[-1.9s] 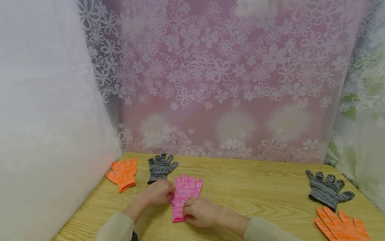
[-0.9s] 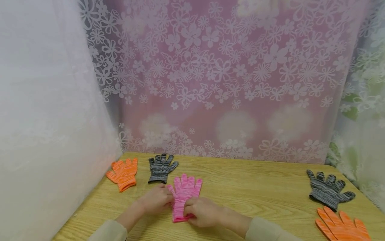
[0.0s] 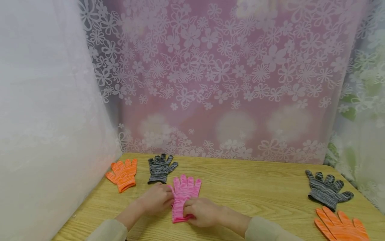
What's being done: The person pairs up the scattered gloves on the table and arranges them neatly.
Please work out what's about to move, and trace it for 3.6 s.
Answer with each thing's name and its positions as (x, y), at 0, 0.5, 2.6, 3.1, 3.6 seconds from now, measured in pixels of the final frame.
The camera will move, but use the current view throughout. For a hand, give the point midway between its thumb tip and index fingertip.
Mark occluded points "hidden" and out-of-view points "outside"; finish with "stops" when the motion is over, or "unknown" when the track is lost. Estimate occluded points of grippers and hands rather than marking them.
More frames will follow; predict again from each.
left hand: (177, 201) (178, 199) (194, 221) stops

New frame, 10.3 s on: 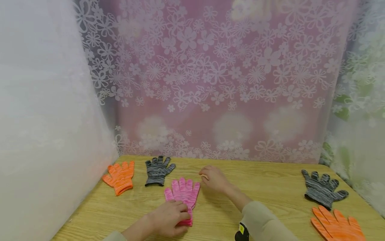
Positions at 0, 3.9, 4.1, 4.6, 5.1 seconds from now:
orange knit glove: (340, 230) (308, 229) (298, 223) (276, 211) (258, 209)
left hand: (193, 224) (189, 211) (183, 202) (160, 184) (137, 178)
right hand: (205, 175) (301, 209) (291, 201) (272, 187) (254, 186)

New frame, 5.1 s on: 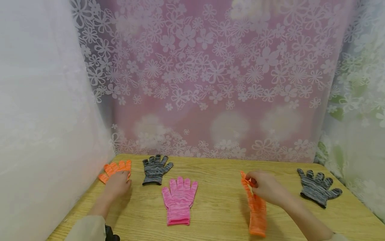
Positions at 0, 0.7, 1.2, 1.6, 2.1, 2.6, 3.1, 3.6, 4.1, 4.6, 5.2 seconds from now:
orange knit glove: (256, 207) (252, 205) (249, 201) (250, 201) (254, 201) (253, 198) (251, 199) (240, 201) (232, 202) (227, 202) (228, 201)
orange knit glove: (116, 171) (119, 174) (120, 175) (121, 177) (122, 176) (123, 171) (139, 153) (159, 149) (178, 150) (190, 156) (194, 159)
left hand: (135, 177) (126, 186) (124, 186) (120, 187) (124, 187) (120, 173) (135, 152) (156, 148) (175, 149) (187, 154) (192, 158)
right hand: (252, 185) (247, 183) (244, 181) (244, 180) (245, 181) (245, 179) (239, 180) (228, 181) (220, 183) (218, 186) (227, 198)

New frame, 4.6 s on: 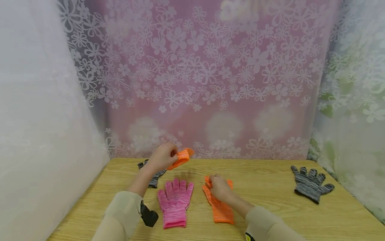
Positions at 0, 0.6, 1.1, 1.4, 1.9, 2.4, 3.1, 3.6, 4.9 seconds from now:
orange knit glove: (182, 158) (187, 161) (195, 163) (201, 167) (215, 183) (225, 195) (223, 193) (223, 195) (221, 196)
left hand: (182, 156) (187, 159) (194, 161) (199, 165) (212, 177) (223, 193) (229, 209) (227, 218) (228, 224)
right hand: (214, 186) (223, 198) (231, 216) (231, 217) (235, 221) (236, 221) (241, 222) (237, 218) (237, 205)

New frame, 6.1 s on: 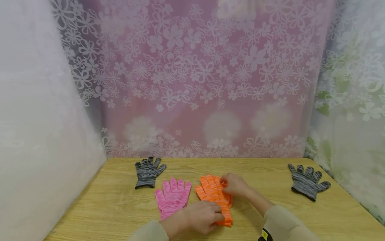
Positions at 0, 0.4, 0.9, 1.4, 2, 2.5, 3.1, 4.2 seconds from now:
right hand: (226, 187) (227, 187) (232, 190) (231, 191) (231, 191) (229, 186) (228, 199) (231, 200)

